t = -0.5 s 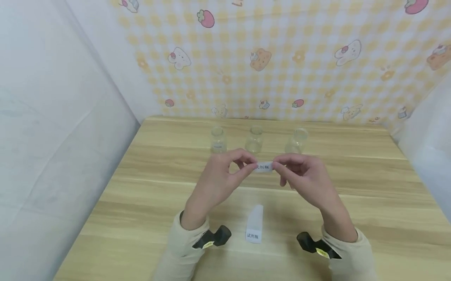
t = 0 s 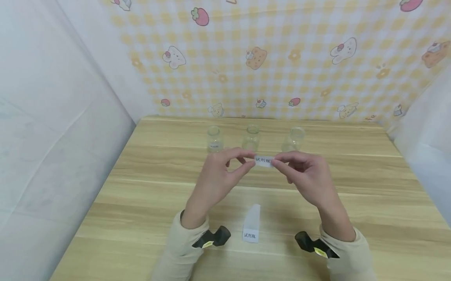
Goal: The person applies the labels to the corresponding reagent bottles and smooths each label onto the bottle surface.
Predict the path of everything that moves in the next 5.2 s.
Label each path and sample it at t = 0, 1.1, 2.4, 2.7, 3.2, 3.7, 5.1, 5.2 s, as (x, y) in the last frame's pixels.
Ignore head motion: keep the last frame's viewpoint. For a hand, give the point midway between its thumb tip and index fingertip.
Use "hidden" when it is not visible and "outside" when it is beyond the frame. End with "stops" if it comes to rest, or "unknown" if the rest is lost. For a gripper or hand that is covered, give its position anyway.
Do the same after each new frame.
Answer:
white printed label: (264, 161) (255, 153) (253, 147) stops
left hand: (253, 161) (248, 154) (246, 146) stops
right hand: (272, 164) (258, 155) (255, 140) stops

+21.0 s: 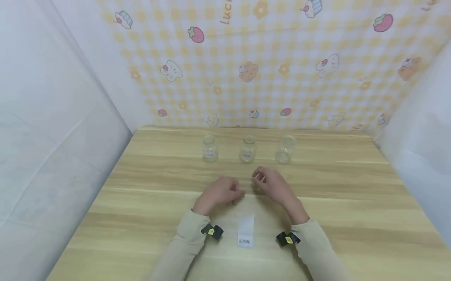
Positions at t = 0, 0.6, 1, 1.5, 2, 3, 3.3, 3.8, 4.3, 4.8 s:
white printed label: (245, 241) (245, 241) (250, 233) (254, 193) (271, 187) (271, 185) (271, 182) (271, 179) stops
white label backing sheet: (246, 231) (246, 231) (250, 222) (260, 177) (270, 171) (274, 165) (275, 163) (272, 162) stops
left hand: (238, 195) (243, 210) (247, 199) (255, 161) (264, 177) (263, 179) stops
right hand: (250, 179) (244, 206) (246, 196) (266, 162) (272, 173) (276, 172) (277, 170) stops

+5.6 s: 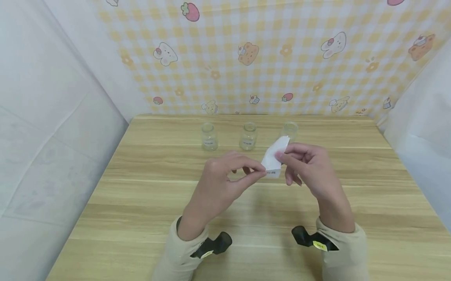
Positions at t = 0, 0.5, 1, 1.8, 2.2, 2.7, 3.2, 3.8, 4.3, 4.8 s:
white printed label: (272, 173) (272, 173) (263, 170) (264, 158) (264, 158) (266, 157) (272, 155) (289, 152) (293, 147) (291, 146)
white label backing sheet: (276, 154) (248, 158) (236, 194) (222, 190) stops
left hand: (263, 175) (262, 174) (257, 166) (256, 156) (255, 155) (257, 154) (265, 156) (281, 151) (285, 147) (285, 144)
right hand: (275, 159) (252, 168) (243, 172) (271, 161) (272, 160) (273, 160) (277, 158) (290, 153) (294, 149) (295, 147)

